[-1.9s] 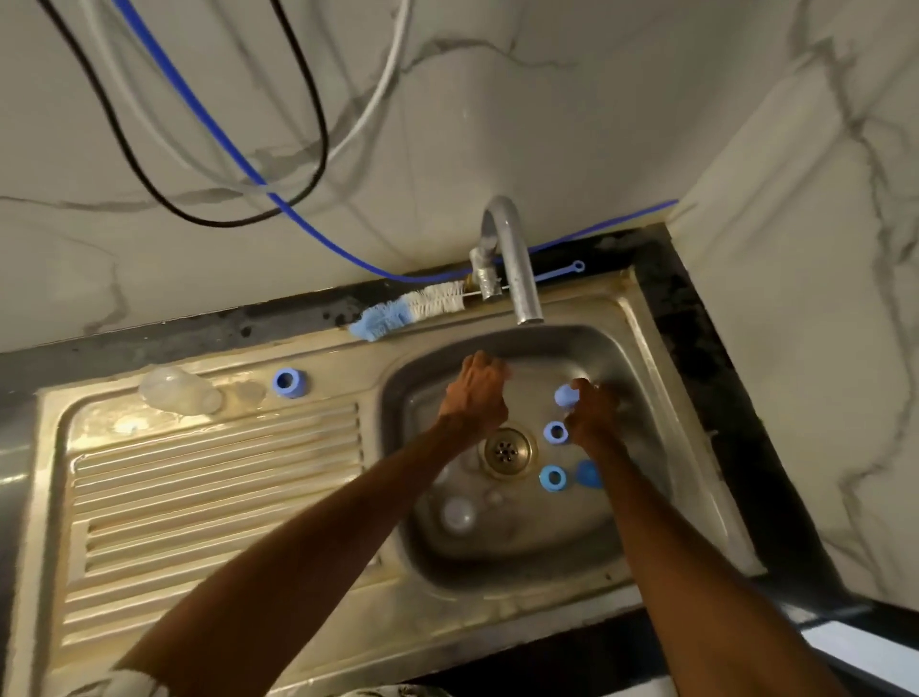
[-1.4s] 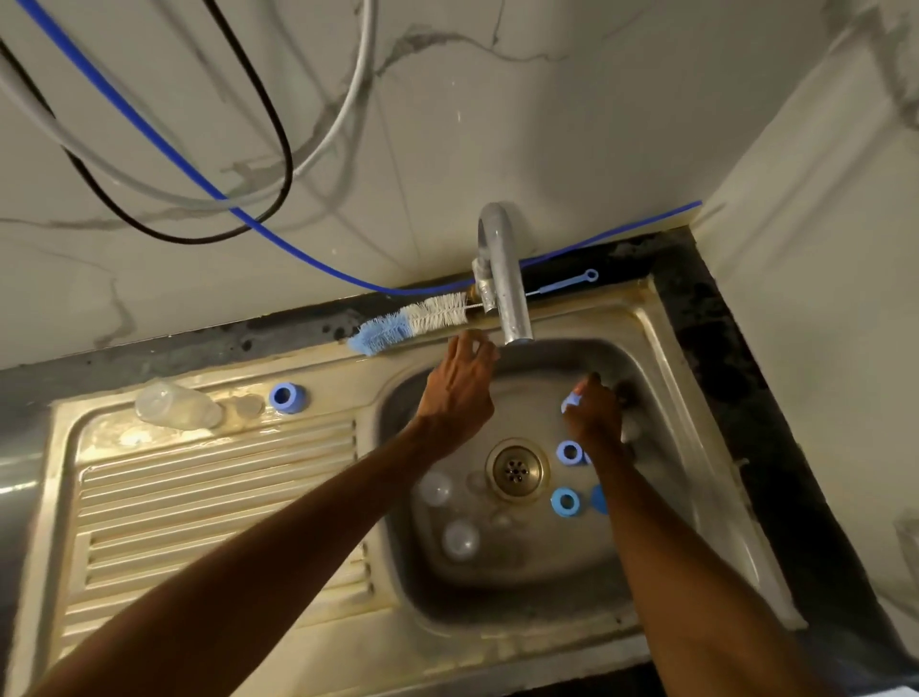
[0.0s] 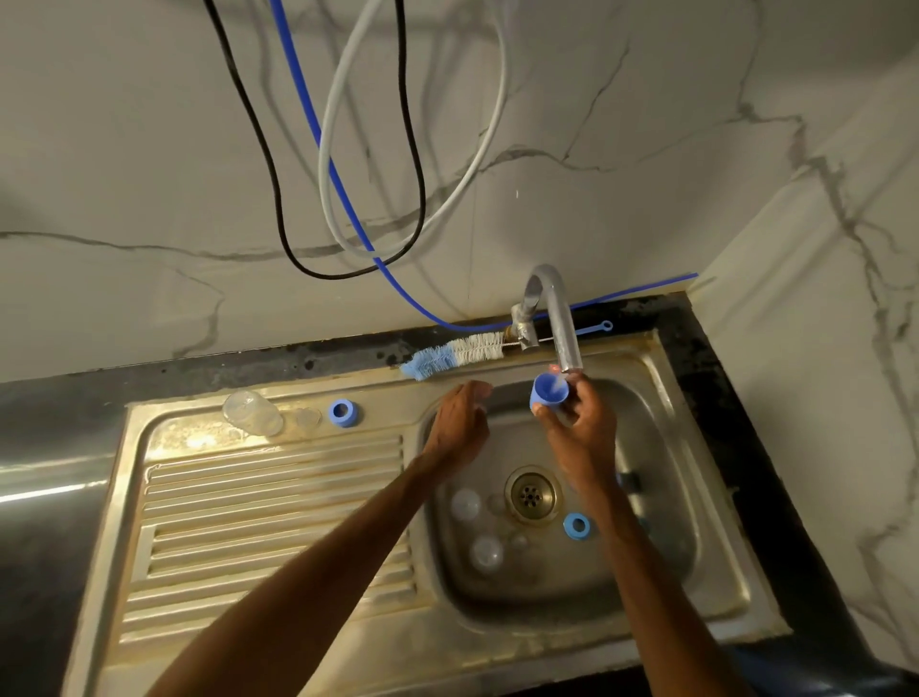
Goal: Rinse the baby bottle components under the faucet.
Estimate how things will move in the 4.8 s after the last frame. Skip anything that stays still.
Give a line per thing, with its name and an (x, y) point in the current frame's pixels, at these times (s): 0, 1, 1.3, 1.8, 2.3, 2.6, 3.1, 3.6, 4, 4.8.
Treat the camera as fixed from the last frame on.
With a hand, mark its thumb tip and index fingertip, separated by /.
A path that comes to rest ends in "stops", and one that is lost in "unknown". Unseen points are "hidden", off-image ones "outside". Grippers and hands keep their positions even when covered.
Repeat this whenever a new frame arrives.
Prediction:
light blue bottle cap: (549, 389) (559, 394) (557, 390) (551, 388) (545, 399) (563, 391) (548, 383) (568, 400) (537, 394) (532, 412)
left hand: (475, 412)/(489, 391) (567, 402)/(562, 390) (565, 393)/(554, 370) (499, 426)/(515, 398) (552, 386)/(557, 386) (597, 388)/(570, 392) (569, 381)/(565, 388) (557, 363)/(571, 374) (521, 386)/(523, 371) (517, 374)/(531, 341)
right hand: (538, 403)/(557, 379) (549, 393)/(530, 406) (546, 394)/(528, 404) (531, 397)/(552, 380) (550, 393)/(535, 402) (566, 388)/(548, 416) (566, 398)/(542, 404) (571, 392)/(546, 397) (533, 390)/(541, 382) (539, 401)/(540, 399)

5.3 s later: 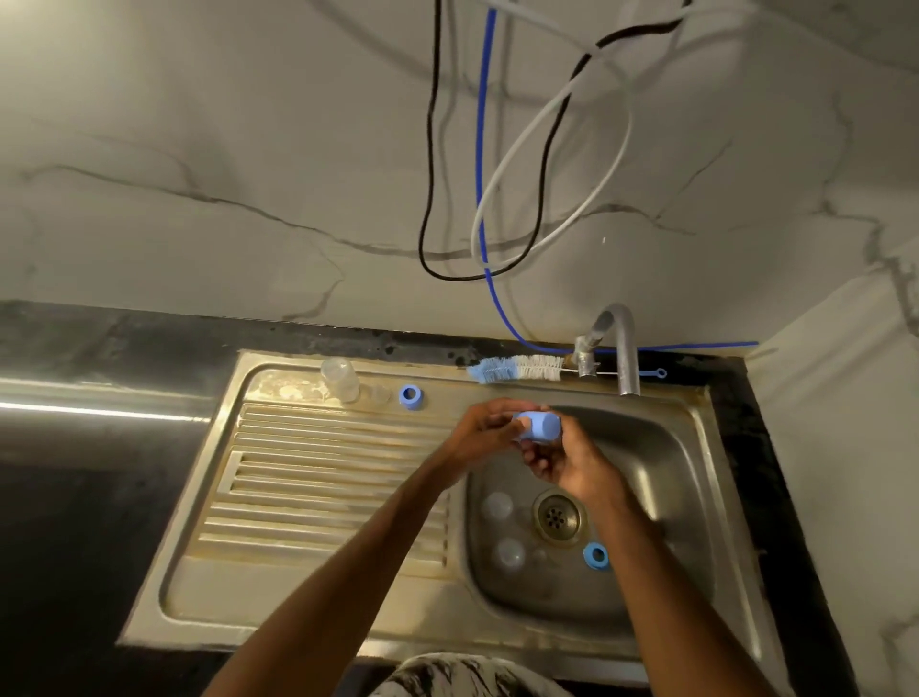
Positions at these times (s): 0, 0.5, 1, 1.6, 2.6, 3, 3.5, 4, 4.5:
light blue bottle cap: (538, 427) (459, 395) (441, 390) stops
clear baby bottle: (497, 506) (497, 506) (497, 506) (497, 506) (569, 453) (595, 425) (595, 422) (600, 418) (603, 425)
left hand: (524, 420)/(531, 406) (435, 411)/(437, 398) (418, 441)/(423, 442) (465, 469)/(473, 464) (552, 438)/(563, 432) (580, 384)/(590, 377) (552, 390)/(569, 377) (572, 376)/(582, 360) (574, 375)/(581, 357)
right hand: (548, 412)/(525, 434) (448, 398)/(465, 387) (431, 401)/(450, 380) (503, 501)/(509, 472) (546, 477)/(556, 449) (587, 433)/(601, 403) (582, 425)/(605, 400) (587, 425)/(613, 402) (594, 434)/(622, 409)

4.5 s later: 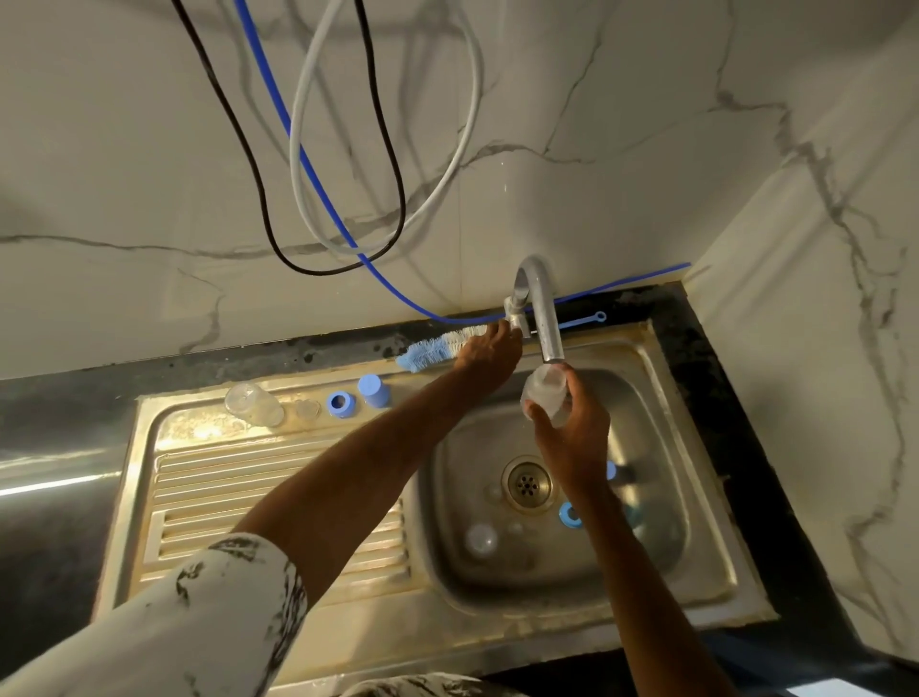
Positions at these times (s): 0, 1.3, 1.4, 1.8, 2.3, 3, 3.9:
clear baby bottle: (544, 391) (536, 388) (535, 386) (537, 384) (512, 404) (521, 394) (510, 411)
left hand: (507, 342)/(512, 320) (496, 352)/(509, 327) (497, 352)/(510, 326) (497, 349)/(508, 321) (506, 357)/(497, 344) (528, 422)/(508, 395) (490, 388)/(495, 397)
right hand: (533, 405)/(557, 372) (521, 392)/(542, 368) (521, 391)/(543, 367) (524, 386)/(551, 360) (518, 381)/(520, 379) (520, 385)/(534, 369) (518, 387)/(523, 392)

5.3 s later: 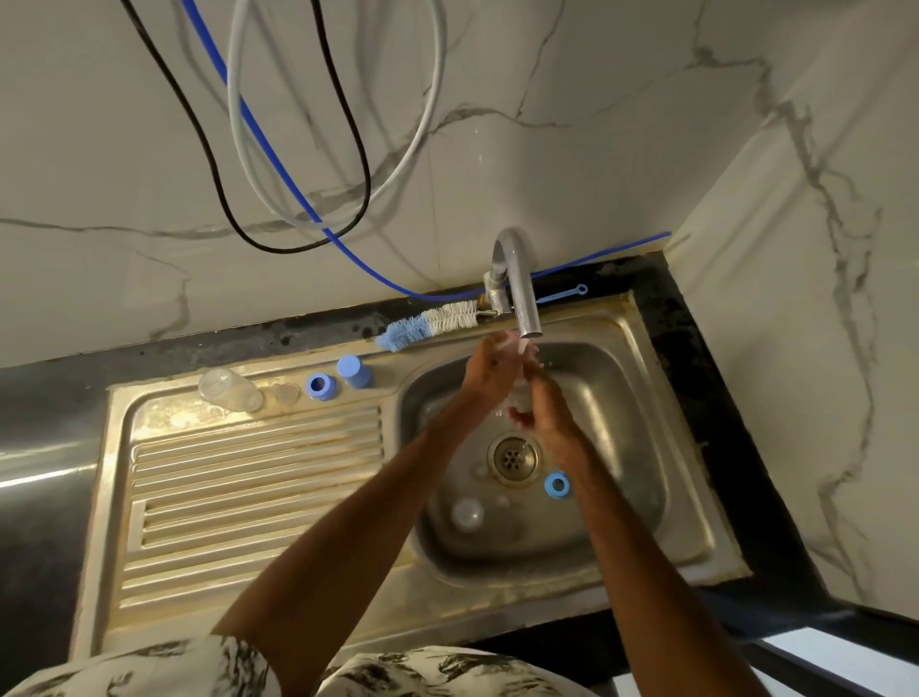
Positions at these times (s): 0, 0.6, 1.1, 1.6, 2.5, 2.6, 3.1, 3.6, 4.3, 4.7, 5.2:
clear baby bottle: (515, 362) (506, 351) (504, 360) (521, 360) (524, 372) (525, 371) (527, 371) (500, 388) (451, 420) (310, 435) (224, 443)
left hand: (522, 343)/(523, 353) (500, 328)/(515, 352) (499, 327)/(511, 353) (512, 339)/(513, 338) (514, 349)/(499, 324) (500, 348)/(495, 344) (496, 351)/(509, 333) (462, 382)/(477, 360) (361, 457)/(377, 435) (321, 457)/(300, 426) (247, 456)/(216, 436)
right hand: (526, 355)/(502, 379) (495, 365)/(512, 361) (519, 340)/(506, 367) (543, 355)/(514, 384) (513, 389)/(524, 354) (512, 393)/(523, 356) (515, 396)/(532, 356) (478, 411)/(507, 365) (426, 443)/(461, 403) (290, 454)/(319, 404) (302, 452)/(315, 428)

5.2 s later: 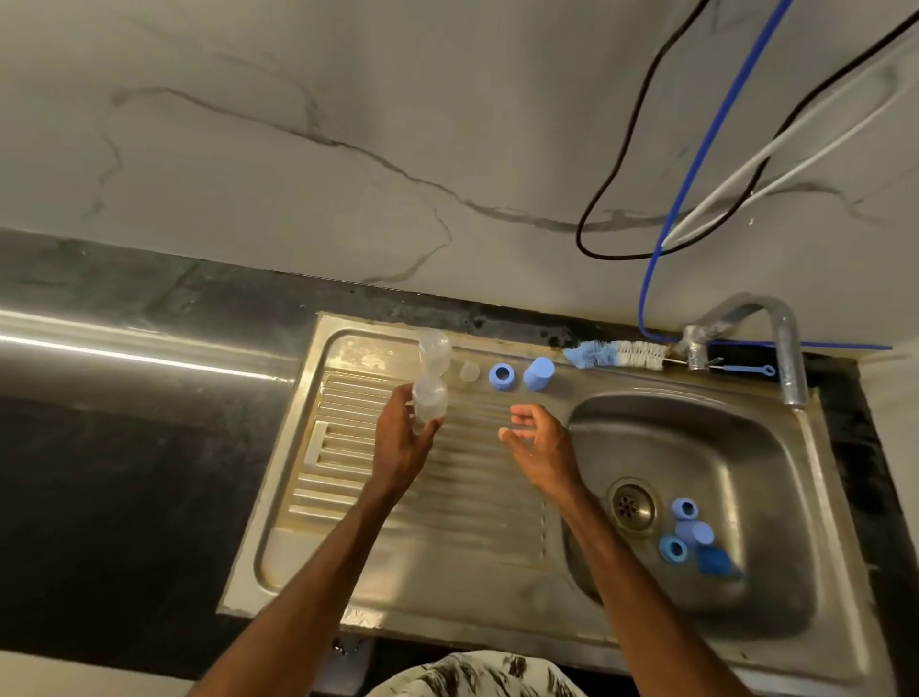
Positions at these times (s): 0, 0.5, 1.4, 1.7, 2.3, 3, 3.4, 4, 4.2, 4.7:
clear bottle nipple: hidden hidden hidden hidden (614, 508) (618, 477) (723, 441) (730, 424) (732, 425) (742, 417)
metal faucet handle: (695, 346) (695, 346) (695, 346) (695, 346) (695, 346) (695, 346) (707, 345) (728, 345) stops
left hand: (446, 417)/(422, 390) (461, 431)/(410, 387) (453, 427)/(419, 397) (455, 434)/(404, 397) (576, 494)/(583, 476) (619, 478)/(628, 462) (710, 397)/(710, 385) (684, 400)/(718, 362) (694, 416)/(702, 407) (724, 427)/(733, 422)
right hand: (503, 432)/(513, 414) (531, 440)/(538, 423) (540, 448)/(547, 431) (544, 447)/(550, 429) (652, 495)/(646, 481) (604, 483)/(609, 480) (705, 445)/(713, 435) (715, 430)/(721, 411) (710, 431)/(717, 420) (720, 412)/(726, 413)

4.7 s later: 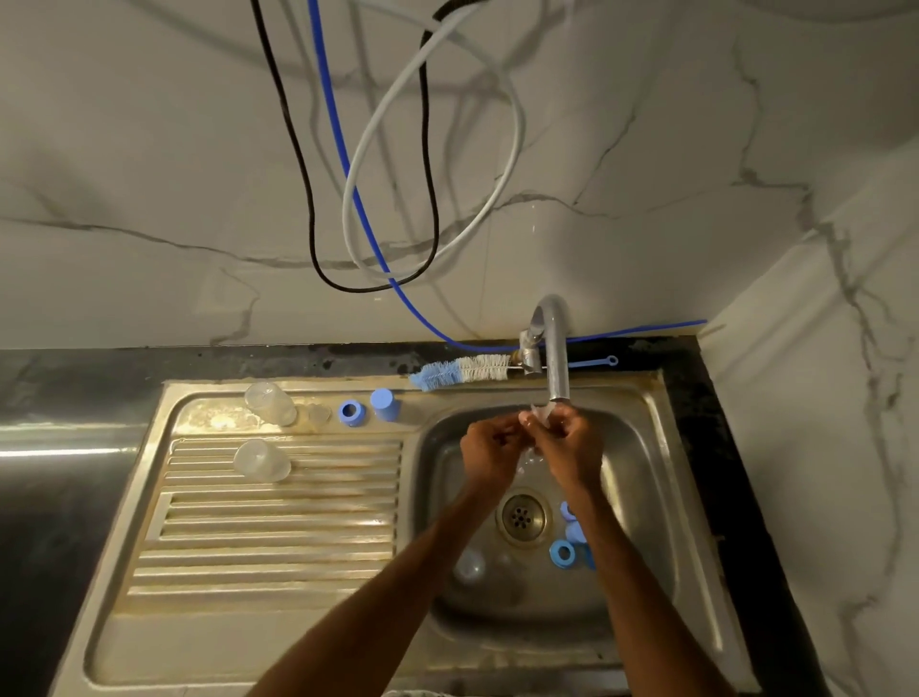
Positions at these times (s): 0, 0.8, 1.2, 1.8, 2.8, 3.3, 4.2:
clear bottle nipple: (538, 417) (549, 414) (541, 412) (552, 415) (516, 440) (425, 459) (319, 458)
left hand: (530, 429)/(537, 423) (555, 413)/(552, 413) (528, 415)/(540, 418) (529, 403)/(530, 359) (484, 408)/(489, 403) (345, 497)/(355, 479) (305, 525)/(320, 502)
right hand: (525, 415)/(537, 414) (553, 421)/(552, 417) (537, 414)/(538, 404) (532, 423)/(545, 410) (512, 436)/(510, 434) (421, 468)/(433, 476) (334, 467)/(338, 435)

